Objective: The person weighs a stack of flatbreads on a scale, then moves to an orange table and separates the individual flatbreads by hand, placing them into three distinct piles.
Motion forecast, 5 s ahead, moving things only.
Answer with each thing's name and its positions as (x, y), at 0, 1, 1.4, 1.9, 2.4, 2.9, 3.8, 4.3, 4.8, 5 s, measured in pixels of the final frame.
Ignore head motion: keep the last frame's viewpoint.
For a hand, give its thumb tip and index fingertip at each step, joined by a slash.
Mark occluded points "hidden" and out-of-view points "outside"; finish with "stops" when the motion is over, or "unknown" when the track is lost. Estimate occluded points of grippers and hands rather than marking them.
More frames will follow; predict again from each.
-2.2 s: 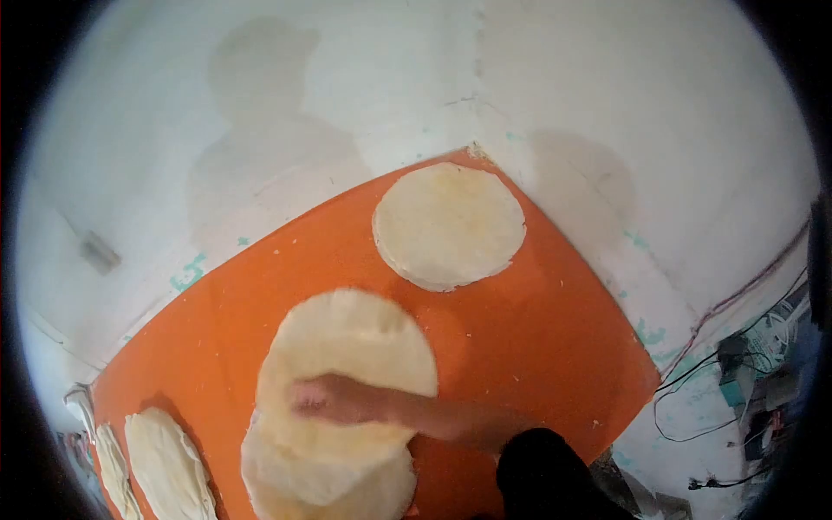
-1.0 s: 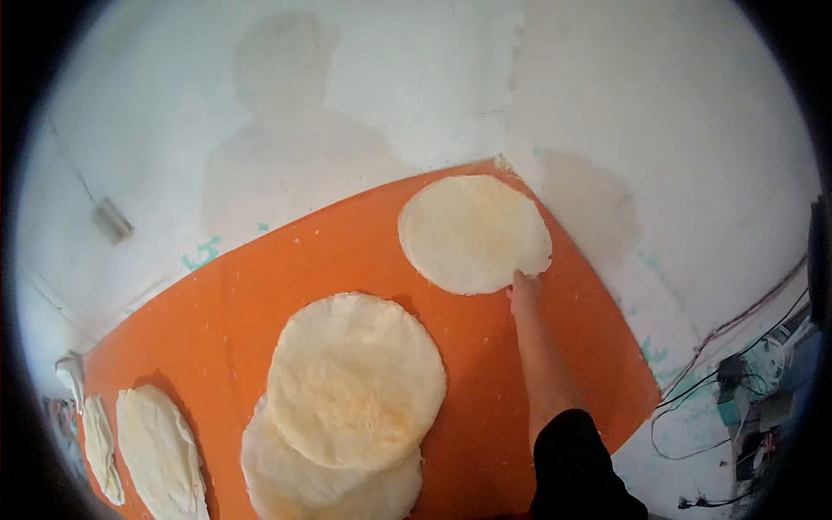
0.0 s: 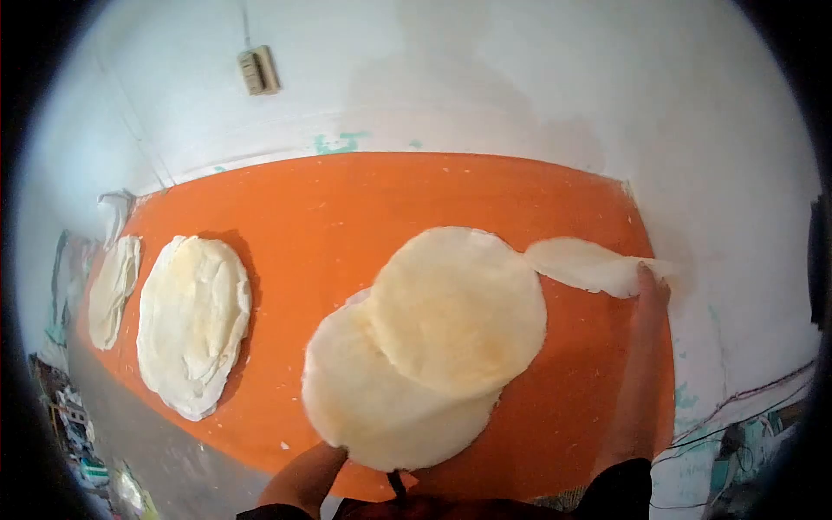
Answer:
round flatbread: (595, 268) (330, 397) (335, 395) (357, 386) (351, 322) (195, 307) (173, 334) (174, 327) stops
round flatbread: hidden hidden hidden (308, 396) (113, 284) (153, 309) (172, 301) hidden hidden hidden
round flatbread: (458, 311) (458, 311) (458, 311) (458, 311) (458, 311) (458, 311) (458, 311) (453, 311) (456, 306) (384, 314)
left hand: (405, 396)/(395, 376) (253, 400)/(284, 397) (263, 413)/(297, 411) (261, 397)/(283, 390) (102, 322)/(113, 308) (151, 341)/(156, 337) (173, 431)/(183, 433) (230, 449)/(240, 451) (248, 457)/(258, 456) (235, 424)/(249, 415)
right hand: (643, 264)/(644, 259) (430, 420)/(444, 407) (289, 456)/(306, 414) (360, 414)/(358, 402) (365, 352)/(380, 340) (144, 299)/(157, 289) (170, 393)/(159, 376) (367, 387)/(388, 364) (415, 354)/(421, 351) (329, 370)/(340, 371)

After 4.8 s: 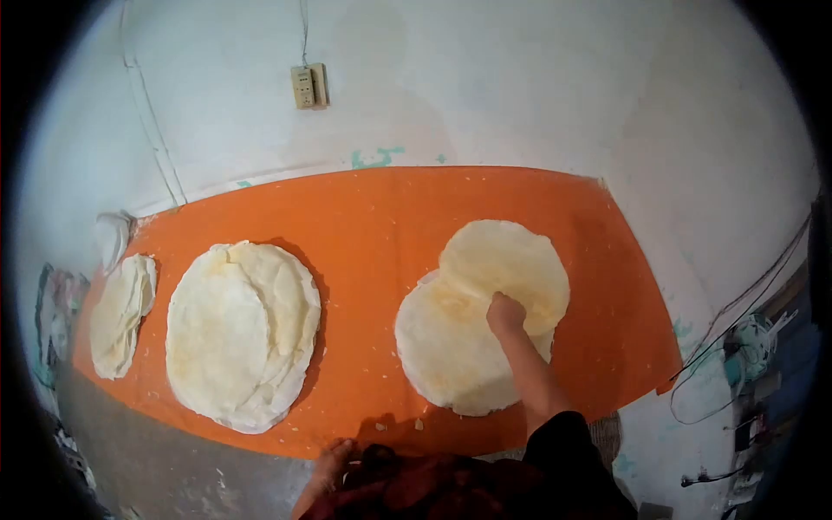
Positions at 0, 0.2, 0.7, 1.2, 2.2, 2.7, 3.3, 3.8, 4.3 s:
round flatbread: (504, 276) (469, 277) (390, 347) (443, 316) (193, 278) (217, 300) (235, 297) stops
round flatbread: hidden hidden (306, 357) (262, 336) (204, 375) (204, 375) hidden hidden hidden
round flatbread: hidden hidden hidden hidden hidden hidden hidden (415, 358) (433, 366)
left hand: (352, 443)/(358, 442) (351, 400)/(356, 391) (334, 384)/(346, 373) (248, 320)/(263, 321) (219, 419)/(234, 422) (238, 438)/(254, 444) (333, 421)/(343, 428) (396, 380)/(401, 381) (405, 350)/(412, 356)
right hand: (493, 306)/(496, 304) (453, 313)/(459, 315) (342, 380)/(342, 379) (472, 305)/(468, 308) (214, 323)/(213, 321) (260, 340)/(253, 331) (426, 389)/(429, 365) (459, 375)/(465, 376) (484, 382)/(478, 379)

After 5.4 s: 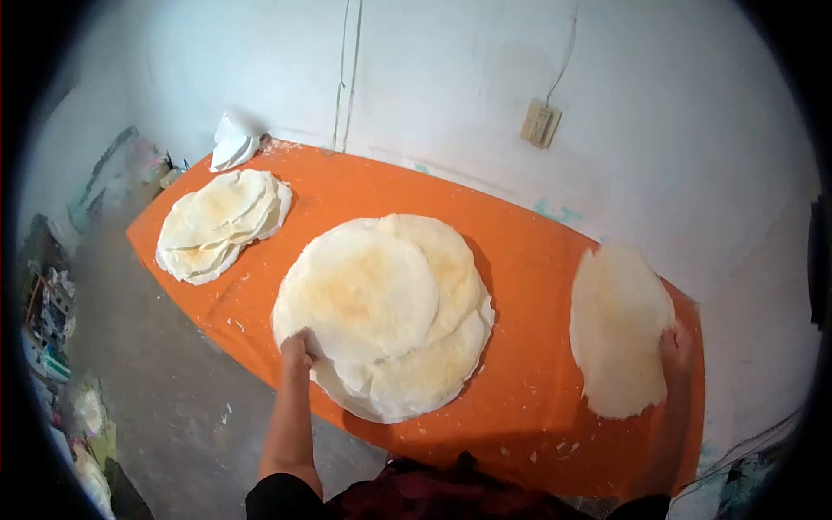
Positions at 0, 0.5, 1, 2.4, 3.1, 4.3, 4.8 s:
round flatbread: (621, 329) (381, 290) (375, 305) hidden hidden hidden hidden
round flatbread: (360, 291) (297, 303) hidden hidden hidden hidden hidden
left hand: (305, 327)/(306, 327) (285, 379)/(289, 381) (289, 396)/(293, 397) (289, 310)/(308, 309) (300, 284)/(319, 289) (340, 320)/(350, 322) (333, 311)/(341, 313)
right hand: (669, 326)/(663, 325) (410, 362)/(407, 345) (401, 398)/(406, 360) (375, 440)/(377, 439) (378, 372)/(372, 366) (416, 362)/(409, 348) (431, 342)/(424, 335)

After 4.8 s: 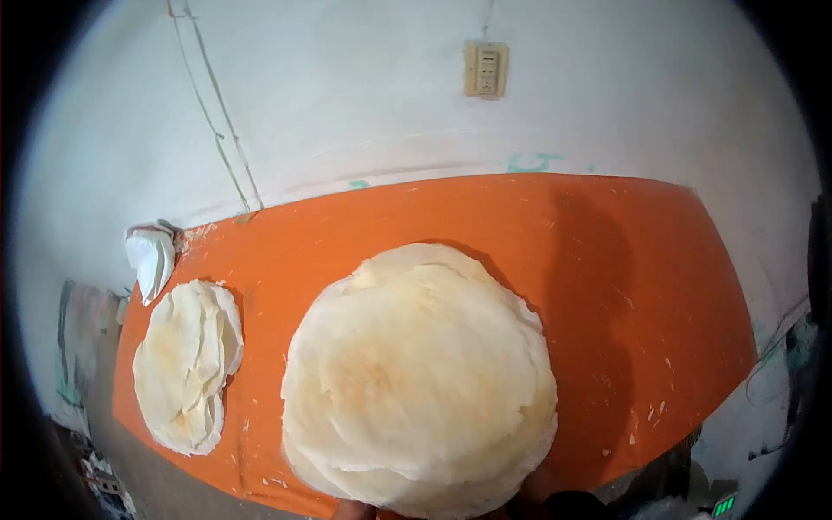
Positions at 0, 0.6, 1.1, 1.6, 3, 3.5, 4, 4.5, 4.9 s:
large stack of flatbreads: (419, 381) (411, 375) (393, 354) (228, 362) (185, 371) stops
left hand: (361, 421)/(370, 415) (349, 394)/(360, 389) (311, 389)/(323, 385) (144, 379)/(152, 375) (158, 398)/(144, 378) (162, 432)/(149, 410) (169, 433)/(152, 414) (164, 469)/(168, 469) (164, 461)/(168, 462)
right hand: (490, 402)/(475, 394) (443, 381)/(431, 377) (369, 379)/(361, 375) (227, 362)/(229, 358) (174, 378)/(171, 353) (189, 399)/(189, 376) (244, 429)/(248, 412) (250, 439)/(251, 424) (253, 440)/(258, 428)

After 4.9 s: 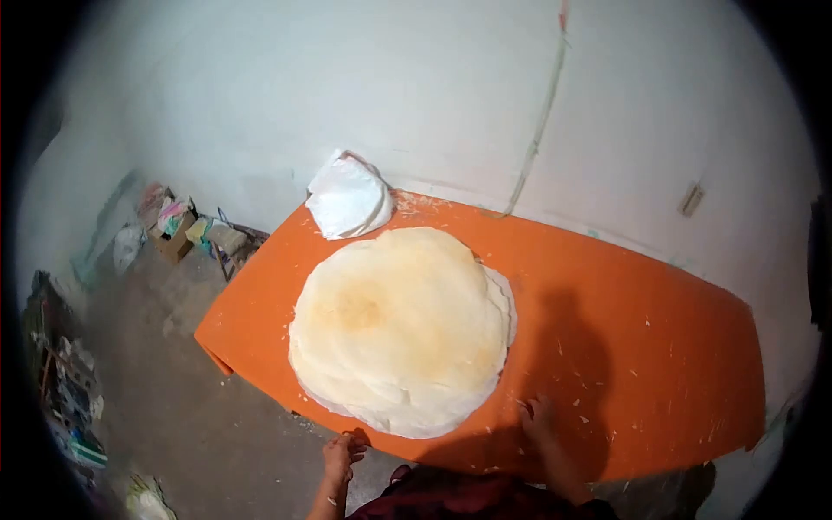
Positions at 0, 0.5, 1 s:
left hand: (346, 432)/(351, 434) (309, 398)/(321, 405) (324, 386)/(340, 390)
right hand: (523, 409)/(531, 398) (494, 423)/(500, 415) (482, 410)/(487, 402)

